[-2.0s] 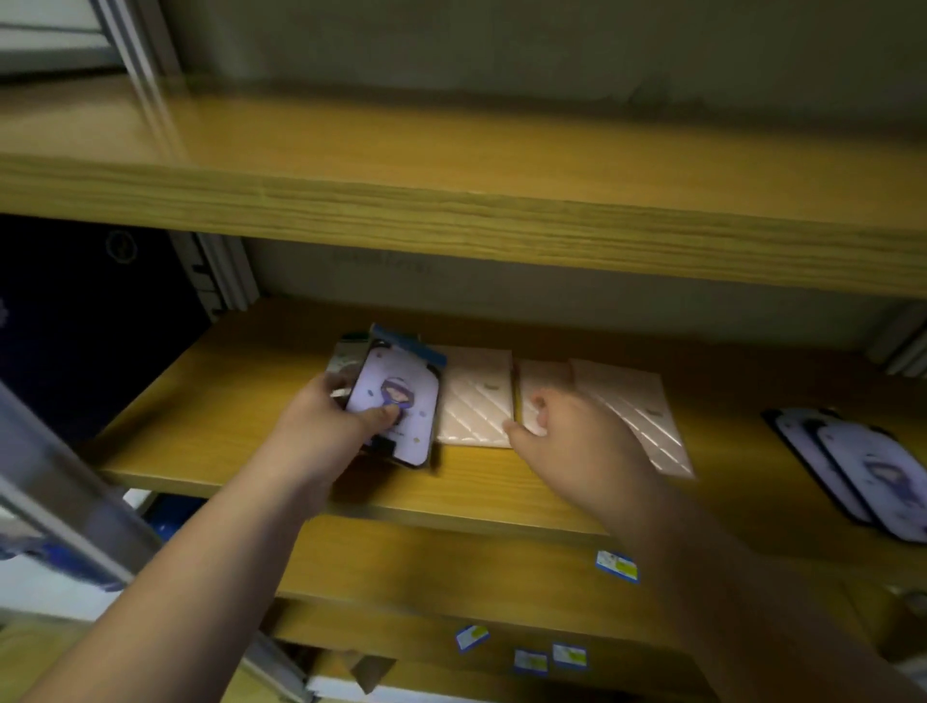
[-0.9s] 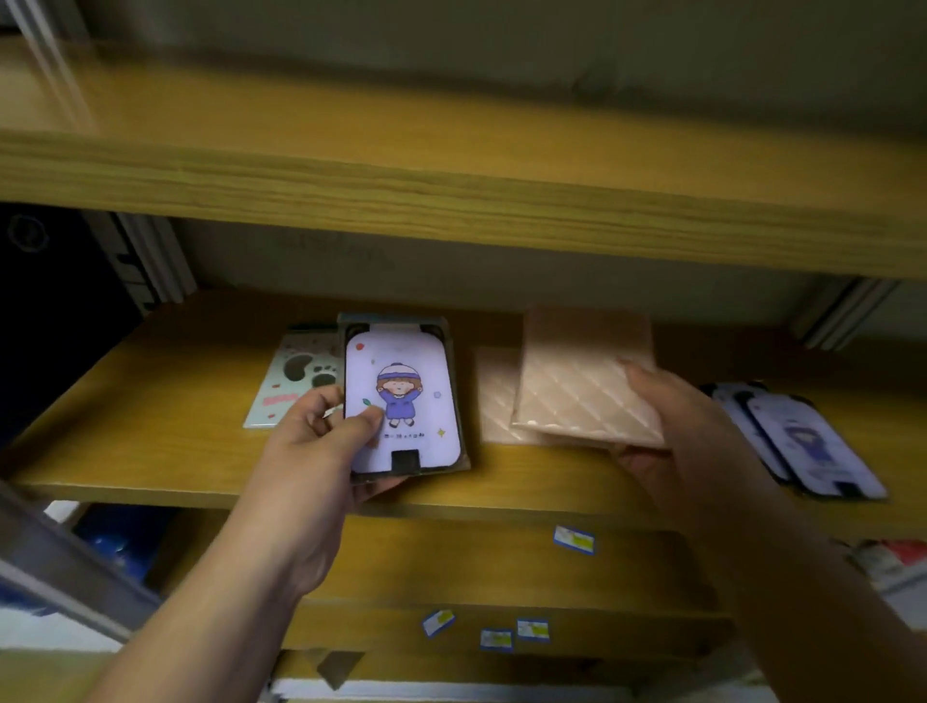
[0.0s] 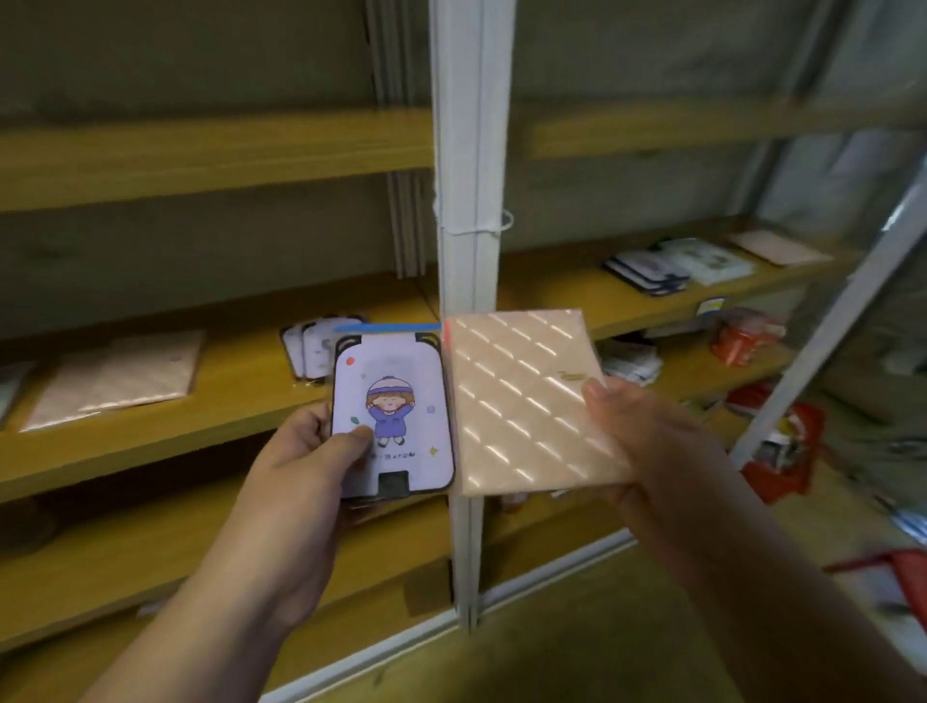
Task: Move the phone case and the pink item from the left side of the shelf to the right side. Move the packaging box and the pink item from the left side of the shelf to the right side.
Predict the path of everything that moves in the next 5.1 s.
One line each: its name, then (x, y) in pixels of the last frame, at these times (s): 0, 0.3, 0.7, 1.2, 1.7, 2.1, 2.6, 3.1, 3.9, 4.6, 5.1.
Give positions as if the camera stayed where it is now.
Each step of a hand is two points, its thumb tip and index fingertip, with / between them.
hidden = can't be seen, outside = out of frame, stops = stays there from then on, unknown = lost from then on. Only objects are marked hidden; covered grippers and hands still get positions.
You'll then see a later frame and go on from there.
purple cartoon phone case: (391, 413) (564, 392) (660, 315) (657, 257) stops
pink quilted item: (533, 400) (691, 389) (769, 330) (762, 295) (753, 264) (808, 231) (784, 248) stops
left hand: (368, 429)/(376, 408) (547, 396)/(550, 381) (649, 316)/(645, 302) (661, 253)/(641, 248) (666, 255)/(648, 244) (759, 251)/(746, 235) (781, 250)/(768, 231) (756, 249)/(726, 241) (584, 369)/(533, 341) (303, 445)/(232, 413) (80, 418)/(20, 390)
right hand: (603, 387)/(573, 383) (763, 383)/(724, 379) (821, 323)/(801, 321) (801, 285)/(779, 289) (787, 248)/(776, 248) (832, 213)/(826, 218) (811, 234)/(810, 245) (771, 230)/(754, 220) (607, 315)/(585, 298) (324, 392)/(300, 371) (134, 389)/(117, 374)

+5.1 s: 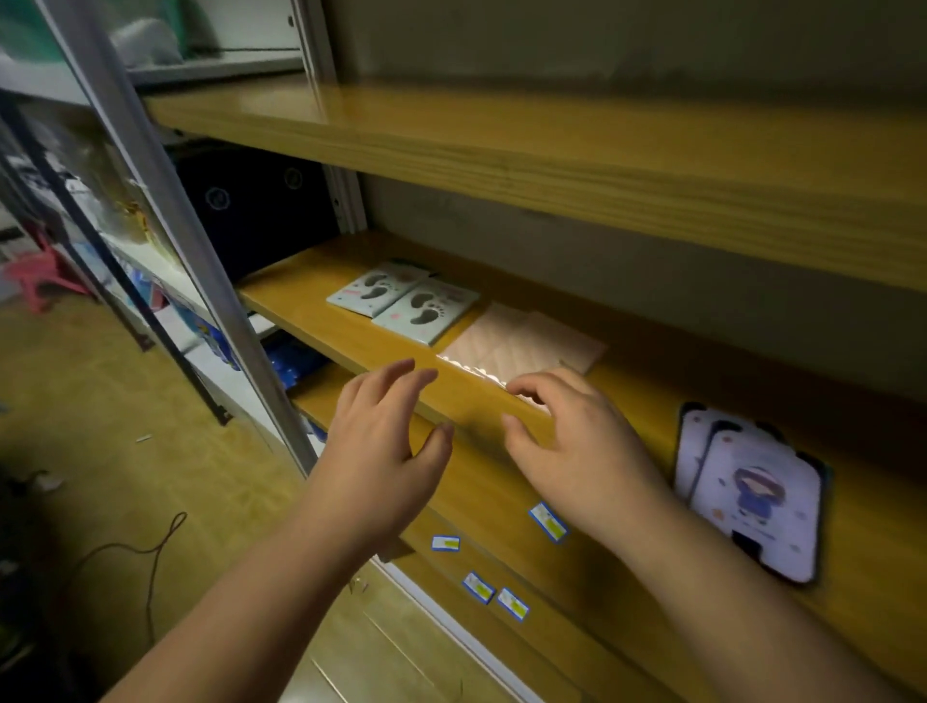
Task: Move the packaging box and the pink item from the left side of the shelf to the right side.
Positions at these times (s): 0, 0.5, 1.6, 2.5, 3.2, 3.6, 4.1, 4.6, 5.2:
mint footprint package with bear: (377, 287) (377, 287) (354, 270) (452, 310) (554, 463) outside hidden hidden hidden
pink quilted item: (547, 352) (547, 352) (531, 337) (544, 372) (813, 688) hidden hidden hidden hidden
left hand: (453, 422)/(439, 358) (370, 299)/(370, 279) (340, 259)/(329, 237) (428, 301)/(429, 280) (519, 466)/(523, 422) outside unknown
right hand: (507, 414)/(504, 384) (421, 319)/(428, 301) (476, 313)/(509, 310) (542, 371)/(542, 372) outside unknown

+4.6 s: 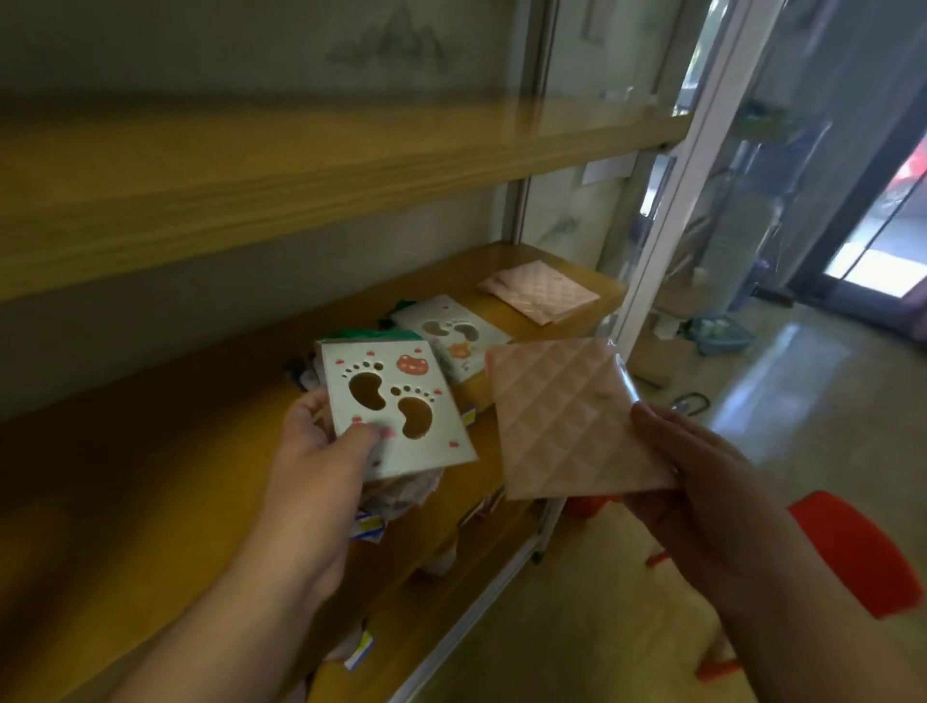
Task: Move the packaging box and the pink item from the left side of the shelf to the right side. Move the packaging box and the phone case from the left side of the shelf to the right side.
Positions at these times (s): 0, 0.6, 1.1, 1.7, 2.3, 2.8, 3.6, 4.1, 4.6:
mint footprint package with bear: (395, 406) (436, 321) (439, 327) stops
pink quilted item: (577, 417) (547, 313) (551, 273) (541, 282) stops
left hand: (385, 422)/(348, 379) (445, 326)/(433, 298) (461, 342)/(447, 310) (495, 329)/(473, 299) (419, 406)/(371, 370) outside unknown
right hand: (635, 418)/(609, 411) (588, 305)/(576, 295) (578, 259)/(574, 256) (559, 266)/(557, 255) (462, 346)/(443, 326) (271, 690)/(215, 634) unknown

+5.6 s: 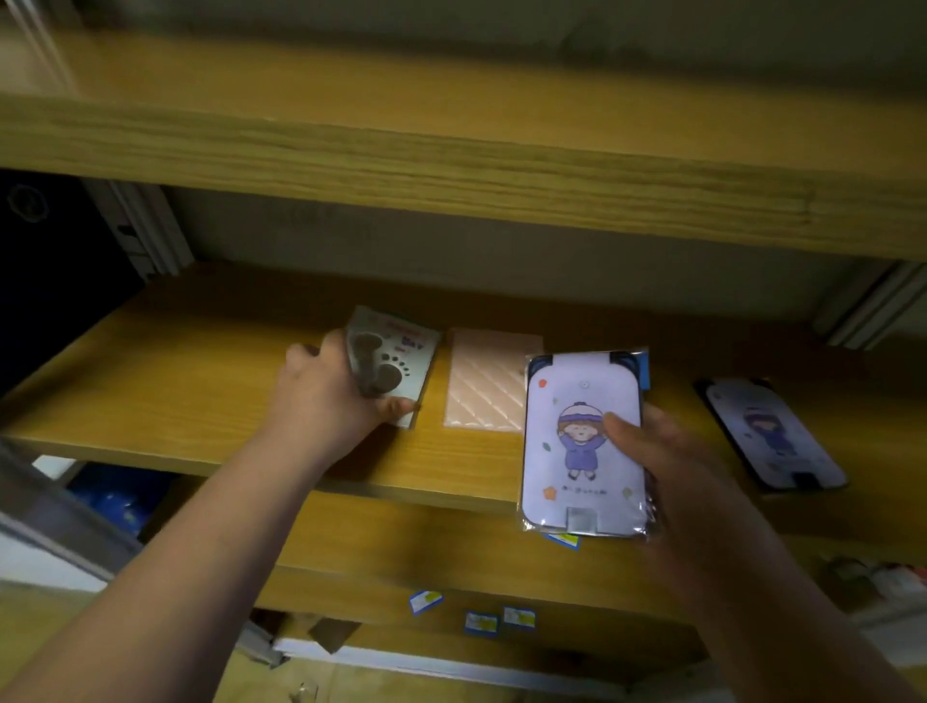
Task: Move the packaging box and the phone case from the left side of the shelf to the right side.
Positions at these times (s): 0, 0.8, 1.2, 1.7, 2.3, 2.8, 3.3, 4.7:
purple cartoon phone case: (584, 444) (901, 610) outside outside outside outside stops
mint Happy Day footprint package: (388, 362) (588, 469) outside outside outside outside outside outside
left hand: (412, 399)/(349, 337) (586, 486)/(578, 455) outside outside outside outside outside outside
right hand: (604, 420)/(587, 401) outside/(916, 567) outside outside outside outside outside outside

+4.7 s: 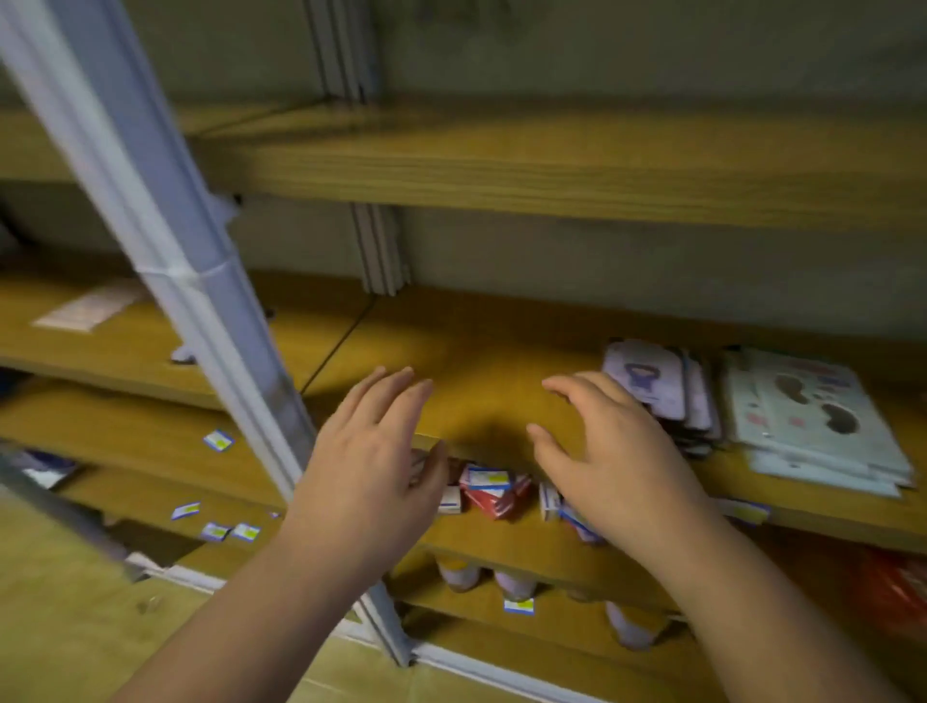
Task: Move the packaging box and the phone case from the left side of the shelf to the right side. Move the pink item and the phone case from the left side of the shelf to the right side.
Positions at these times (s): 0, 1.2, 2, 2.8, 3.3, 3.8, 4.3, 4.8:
pink quilted item: (91, 306) (91, 306) (114, 303) (81, 320) (78, 315) (25, 353) (104, 515) (461, 487)
purple cartoon phone case: (208, 330) (208, 330) (208, 330) (203, 326) (169, 345) (15, 402) (206, 650) outside
left hand: (443, 447)/(425, 385) outside (95, 321)/(83, 284) (39, 313)/(51, 300) (29, 309)/(56, 296) outside outside/(97, 470) (425, 494)/(440, 449)
right hand: (530, 422)/(542, 375) (18, 328)/(47, 301) (57, 307)/(90, 282) (170, 342)/(231, 339) (176, 334)/(185, 347) (21, 392)/(37, 394) (228, 689)/(249, 638) outside

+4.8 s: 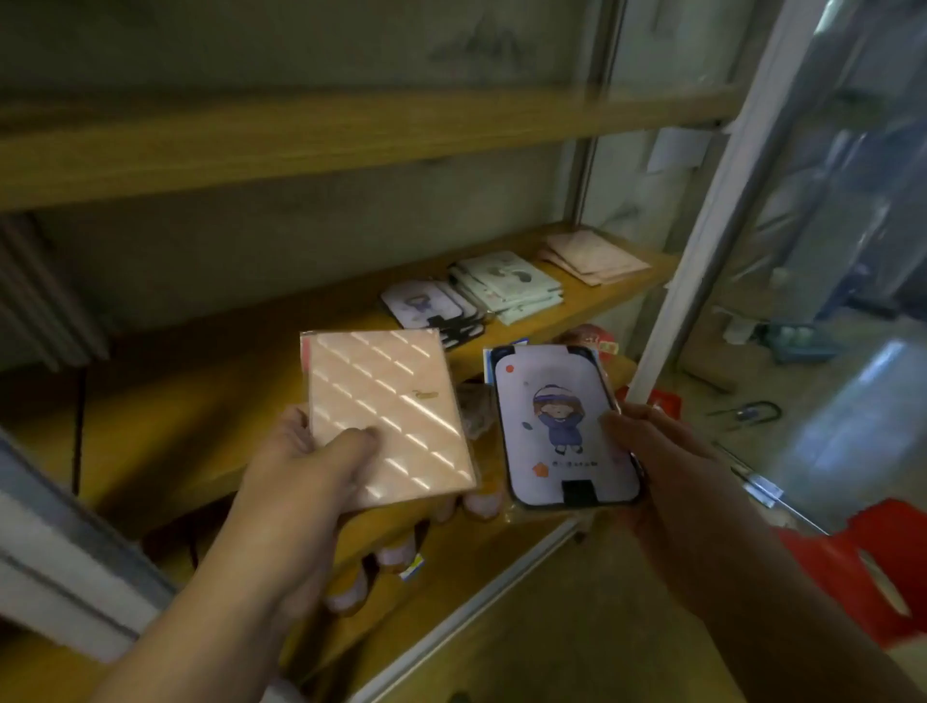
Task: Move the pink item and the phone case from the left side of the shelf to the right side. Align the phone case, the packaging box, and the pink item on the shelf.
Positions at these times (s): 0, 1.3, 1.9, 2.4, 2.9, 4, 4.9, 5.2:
pink quilted item: (388, 416) (489, 261) (588, 241) (595, 251) stops
purple cartoon phone case: (563, 425) hidden (500, 254) (500, 254) (456, 267) (419, 275) stops
stack of purple cartoon phone cases: (432, 312) (432, 312) (432, 312) (432, 312) (432, 312) (421, 309) (418, 290) (417, 284)
left hand: (373, 432)/(357, 397) (488, 264)/(475, 257) (593, 241)/(572, 227) (608, 244)/(588, 223) (453, 272)/(423, 270) (413, 301)/(418, 294) (418, 284)/(398, 276) (422, 309)/(390, 265)
right hand: (609, 426)/(584, 420) (560, 257)/(553, 240) (672, 247)/(661, 229) (651, 243)/(634, 229) (533, 259)/(515, 244) (416, 304)/(417, 290) (425, 259)/(419, 252) (420, 299)/(418, 269)

